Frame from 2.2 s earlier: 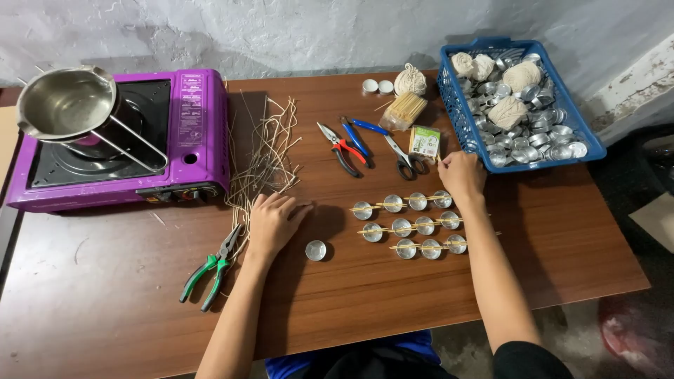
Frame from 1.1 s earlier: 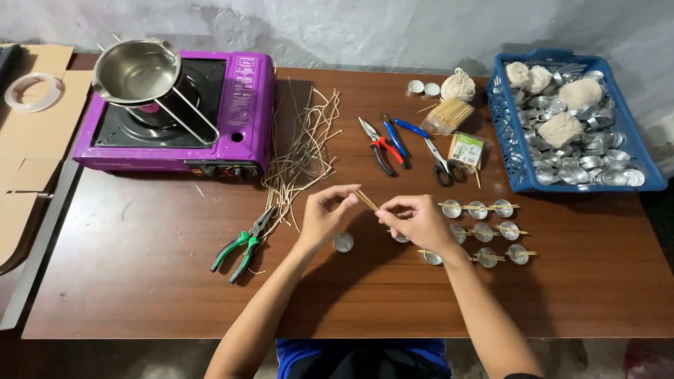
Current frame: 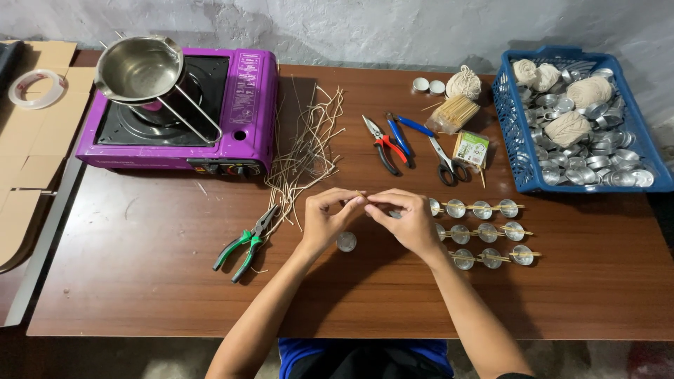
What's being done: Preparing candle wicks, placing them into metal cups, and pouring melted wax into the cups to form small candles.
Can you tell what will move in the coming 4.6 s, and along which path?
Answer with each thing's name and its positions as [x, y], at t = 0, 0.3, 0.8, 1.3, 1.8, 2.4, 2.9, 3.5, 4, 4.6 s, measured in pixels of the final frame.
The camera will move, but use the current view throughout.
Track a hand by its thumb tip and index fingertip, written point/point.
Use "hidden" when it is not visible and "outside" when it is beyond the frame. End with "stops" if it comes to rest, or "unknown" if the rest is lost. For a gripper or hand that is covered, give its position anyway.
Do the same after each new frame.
pair of wooden toothpicks: [365, 199] [366, 198] [368, 197] [365, 199] [369, 200] [368, 199] [366, 198] [364, 196] [372, 196] [370, 213]
thin piece of wire: hidden hidden hidden hidden hidden [360, 218] [357, 221] [361, 212] [364, 204] [362, 212]
left hand: [367, 199]/[367, 196] [366, 201]/[364, 199] [368, 202]/[364, 193] [365, 201]/[358, 192] [368, 206]/[370, 199] [367, 201]/[367, 196] [365, 202]/[364, 197] [363, 200]/[364, 196] [371, 211]/[370, 203] [363, 206]/[357, 210]
right hand: [367, 208]/[364, 198] [370, 203]/[364, 199] [373, 204]/[367, 191] [369, 204]/[364, 191] [373, 204]/[368, 197] [379, 199]/[367, 195] [373, 201]/[365, 193] [372, 199]/[364, 192] [377, 194]/[375, 194] [371, 214]/[371, 215]

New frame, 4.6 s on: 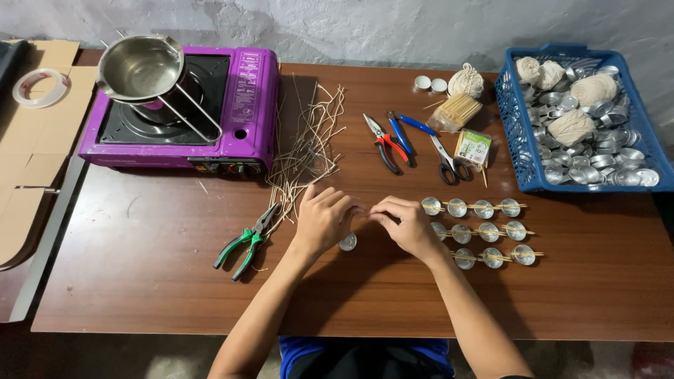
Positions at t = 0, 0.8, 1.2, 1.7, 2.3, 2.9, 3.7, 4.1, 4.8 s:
left hand: [361, 206]/[355, 210] [374, 214]/[372, 212] [360, 209]/[358, 212] [370, 210]/[368, 208] [362, 204]/[362, 207] [369, 209]/[369, 209] [364, 208]/[363, 210] [369, 210]/[365, 211] [366, 215]/[361, 212]
right hand: [370, 214]/[369, 214] [377, 200]/[373, 198] [379, 203]/[371, 195] [378, 208]/[381, 198] [375, 207]/[376, 200] [378, 203]/[387, 198] [370, 219]/[376, 209] [376, 203]/[389, 192] [374, 213]/[376, 198]

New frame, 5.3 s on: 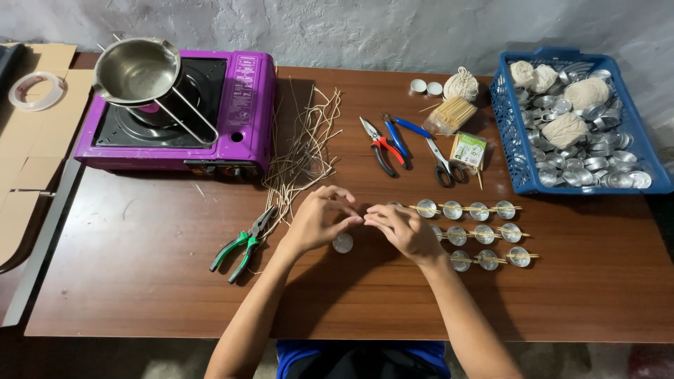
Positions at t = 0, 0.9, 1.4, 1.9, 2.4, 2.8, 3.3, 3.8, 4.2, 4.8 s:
pair of wooden toothpicks: [364, 219] [359, 216] [361, 214] [361, 211] [360, 205] [352, 202] [330, 181] [332, 181] [342, 187] [339, 183]
red and black needle-nose pliers: [379, 142] [379, 142] [379, 142] [379, 142] [379, 142] [379, 142] [377, 142] [380, 145] [361, 160] [367, 162]
left hand: [359, 222]/[355, 219] [358, 222]/[357, 223] [356, 217]/[355, 211] [355, 213]/[353, 209] [357, 209]/[354, 203] [347, 195]/[346, 195] [328, 183]/[333, 178] [332, 183]/[334, 180] [340, 189]/[338, 188] [333, 180]/[335, 188]
right hand: [367, 222]/[369, 210] [367, 221]/[361, 218] [359, 215]/[366, 203] [363, 211]/[358, 210] [366, 210]/[362, 205] [360, 203]/[360, 191] [374, 163]/[390, 153] [376, 156]/[390, 159] [342, 186]/[374, 180] [348, 178]/[372, 187]

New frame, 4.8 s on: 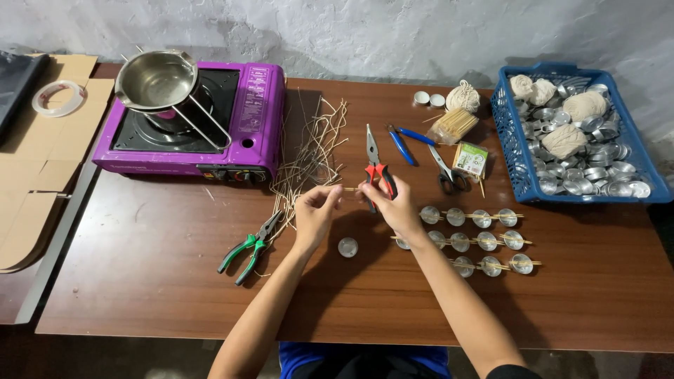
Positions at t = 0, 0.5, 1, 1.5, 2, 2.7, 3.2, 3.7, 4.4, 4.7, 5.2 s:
pair of wooden toothpicks: [349, 189] [336, 180] [332, 180] [331, 182] [337, 182] stops
red and black needle-nose pliers: [377, 168] [359, 200] [353, 200] [352, 200] [355, 200] [358, 198] [356, 198] [358, 200] stops
left hand: [342, 187]/[344, 194] [326, 180]/[333, 187] [329, 179]/[334, 185] [330, 181]/[335, 185] [336, 184]/[335, 182] [338, 184]/[337, 181] [338, 182]/[337, 179] [340, 183]/[338, 180] [342, 182]/[340, 181] stops
right hand: [358, 185]/[381, 194] [354, 216]/[368, 228] [350, 220]/[365, 227] [350, 217]/[359, 225] [356, 214]/[362, 227] [357, 211]/[360, 219] [356, 211]/[363, 221] [359, 211]/[365, 223] [361, 212]/[365, 221] [360, 214]/[364, 221] [365, 212]/[370, 222]

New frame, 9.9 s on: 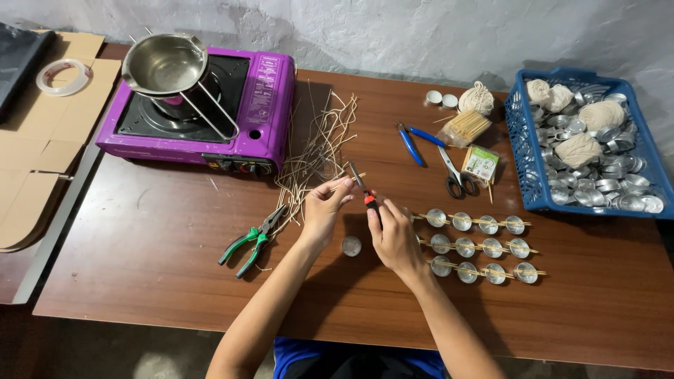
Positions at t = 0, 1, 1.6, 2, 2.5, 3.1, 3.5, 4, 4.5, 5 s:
pair of wooden toothpicks: [351, 180] [331, 175] [342, 186] [333, 178] [329, 177] [344, 182] [351, 198] stops
red and black needle-nose pliers: [369, 197] [407, 174] [434, 145] [436, 152] [389, 143] [383, 141] stops
left hand: [351, 180]/[350, 176] [332, 174]/[335, 174] [348, 189]/[339, 173] [340, 179]/[333, 180] [327, 173]/[330, 177] [344, 187]/[344, 181] [352, 199]/[350, 191] [329, 190]/[326, 182] [328, 185]/[322, 179] [323, 182]/[320, 176]
right hand: [366, 208]/[370, 213] [405, 190]/[406, 199] [429, 161]/[445, 160] [432, 168]/[445, 168] [386, 159]/[398, 158] [386, 158]/[396, 143] [463, 172]/[467, 171] [450, 179]/[451, 176] [460, 187]/[471, 177] [462, 186]/[463, 174]

